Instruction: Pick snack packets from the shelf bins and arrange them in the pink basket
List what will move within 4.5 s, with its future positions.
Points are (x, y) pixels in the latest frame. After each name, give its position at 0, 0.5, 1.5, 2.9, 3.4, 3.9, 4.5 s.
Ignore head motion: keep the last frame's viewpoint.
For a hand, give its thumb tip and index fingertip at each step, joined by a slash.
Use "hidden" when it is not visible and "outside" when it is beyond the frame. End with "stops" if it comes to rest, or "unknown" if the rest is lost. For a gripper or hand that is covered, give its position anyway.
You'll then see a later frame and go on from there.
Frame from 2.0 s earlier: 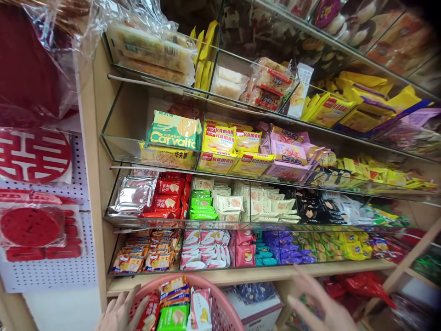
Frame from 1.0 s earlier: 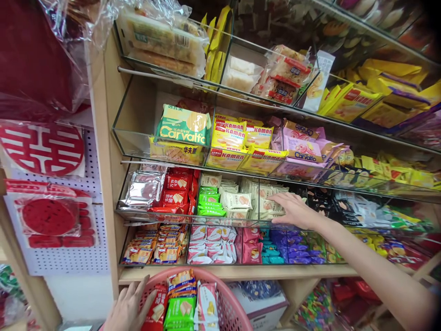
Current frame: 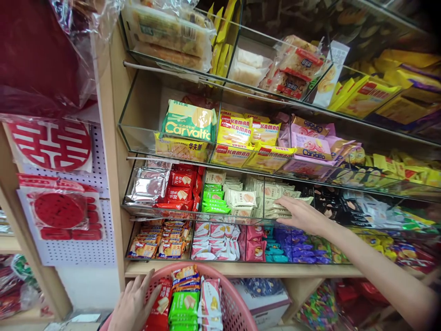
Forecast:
bunch of cream snack packets: (289, 204) (293, 206) (295, 209) outside outside outside outside
left hand: (155, 287)/(151, 270) (156, 287)/(152, 270) (156, 285)/(153, 270) outside outside outside outside
right hand: (278, 217)/(274, 206) (283, 215)/(282, 204) (290, 216)/(294, 201) outside outside outside outside

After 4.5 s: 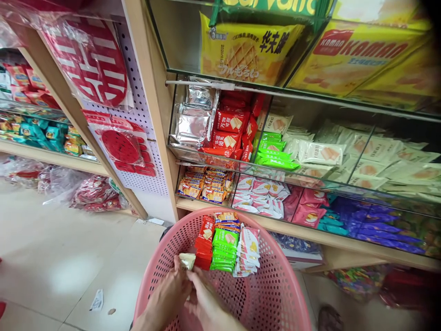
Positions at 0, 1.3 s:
left hand: (181, 281)/(182, 254) (183, 263)/(186, 249)

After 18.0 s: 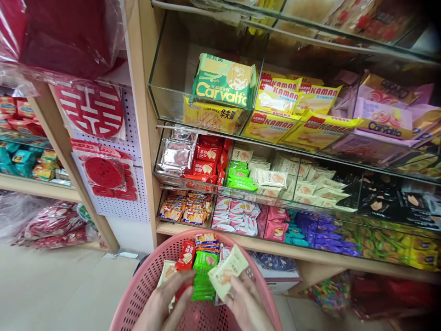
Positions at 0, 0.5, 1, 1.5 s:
bunch of cream snack packets: (228, 272) (202, 284) (191, 291) (188, 287)
left hand: (189, 295)/(194, 276) (193, 300)/(194, 267) (189, 304)/(188, 274) (185, 291)/(185, 268)
right hand: (232, 280)/(229, 256) (199, 293)/(200, 277) (200, 289)/(194, 280) (207, 284)/(192, 282)

